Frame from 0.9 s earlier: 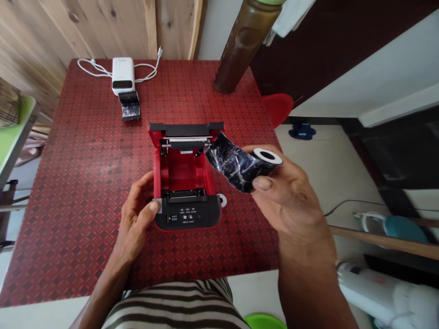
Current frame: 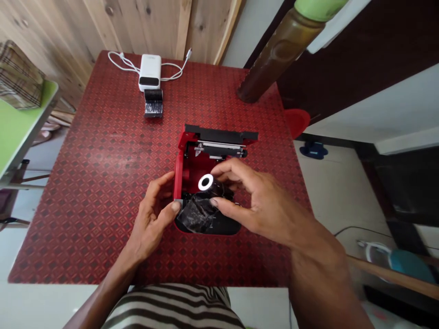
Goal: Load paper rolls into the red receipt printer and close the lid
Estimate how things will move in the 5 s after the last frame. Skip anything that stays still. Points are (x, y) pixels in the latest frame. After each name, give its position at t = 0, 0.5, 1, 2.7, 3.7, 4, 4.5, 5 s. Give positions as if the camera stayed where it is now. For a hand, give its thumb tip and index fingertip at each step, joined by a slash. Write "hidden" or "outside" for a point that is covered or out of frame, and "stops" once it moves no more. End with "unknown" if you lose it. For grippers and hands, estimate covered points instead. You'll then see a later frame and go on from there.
black paper roll with white streaks: (209, 186) (198, 180) (196, 175) (202, 183) hidden hidden hidden hidden
right hand: (214, 196)/(207, 180) (205, 184)/(193, 177) (202, 174)/(191, 172) (216, 206)/(204, 211) (214, 209)/(209, 202) (211, 208)/(210, 194) (237, 212)/(241, 200) (236, 215)/(244, 195)

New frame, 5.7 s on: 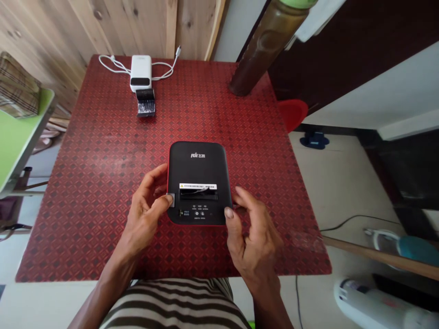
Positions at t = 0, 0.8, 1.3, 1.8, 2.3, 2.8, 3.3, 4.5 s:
black paper roll with white streaks: hidden (190, 178) (190, 174) (188, 173) (271, 139) (230, 164) stops
black paper roll with white ends: (234, 201) (234, 201) (234, 201) (234, 201) (234, 201) (234, 201) (234, 201) (266, 208)
right hand: (226, 209)/(235, 186) (221, 184)/(209, 178) (193, 172)/(187, 174) (197, 172)/(189, 175) (256, 145)/(272, 138) (220, 169)/(225, 166) (226, 176)/(225, 158) (251, 214)/(245, 200)

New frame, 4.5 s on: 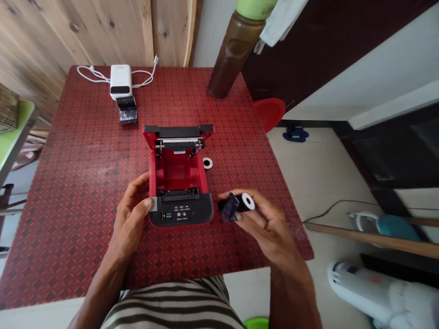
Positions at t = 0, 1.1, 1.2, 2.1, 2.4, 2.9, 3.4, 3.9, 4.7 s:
black paper roll with white ends: (242, 203) (177, 178) (177, 178) (175, 177) (174, 178) (172, 176) (172, 177) (174, 183) (177, 181)
right hand: (229, 210)/(224, 198) (185, 183)/(177, 182) (185, 182)/(177, 183) (183, 179)/(177, 188) (182, 177)/(175, 185) (182, 173)/(172, 181) (175, 188)/(164, 190) (198, 210)/(182, 212) (192, 212)/(183, 208)

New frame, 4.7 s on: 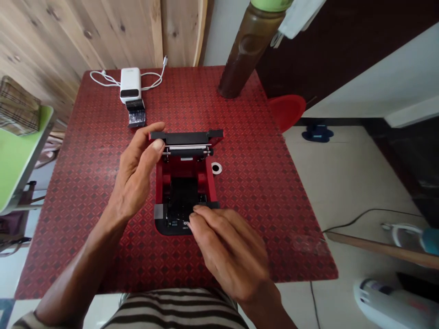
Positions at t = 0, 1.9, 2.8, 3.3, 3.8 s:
right hand: (199, 222)/(189, 217) (202, 212)/(192, 211) (202, 214)/(194, 213) (201, 211)/(194, 199) (214, 218)/(216, 203)

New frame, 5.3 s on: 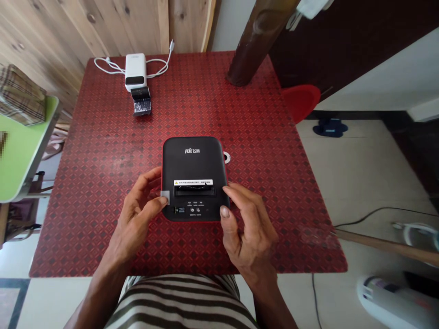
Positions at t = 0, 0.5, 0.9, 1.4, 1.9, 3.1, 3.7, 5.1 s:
black paper roll with white ends: hidden hidden (189, 167) (189, 167) (185, 164) (180, 167) (287, 184) (276, 191)
left hand: (167, 193)/(167, 170) (168, 191)/(166, 170) (167, 193)/(166, 170) (156, 180)/(162, 168) (158, 180)/(163, 172) (160, 182)/(164, 174) stops
right hand: (222, 208)/(221, 189) (222, 209)/(234, 182) (222, 208)/(228, 182) (213, 171)/(199, 166) (195, 166)/(186, 167) (195, 170)/(181, 168) (281, 195)/(271, 176) (255, 197)/(258, 186)

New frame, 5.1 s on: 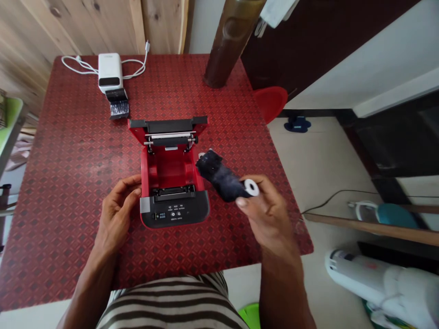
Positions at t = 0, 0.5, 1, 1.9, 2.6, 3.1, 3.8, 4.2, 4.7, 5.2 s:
black paper roll with white streaks: (202, 155) (202, 155) (202, 155) (246, 155) (211, 200) (223, 220) (166, 178) (168, 174) stops
black paper roll with white ends: (247, 189) (211, 198) stops
right hand: (232, 195)/(234, 185) (209, 205)/(203, 194) (217, 169)/(213, 147) (235, 173)/(231, 163) (180, 232)/(181, 189) (210, 228)/(195, 204) (178, 176)/(172, 180) (177, 169)/(171, 172) (181, 163)/(164, 160) (179, 144)/(169, 125)

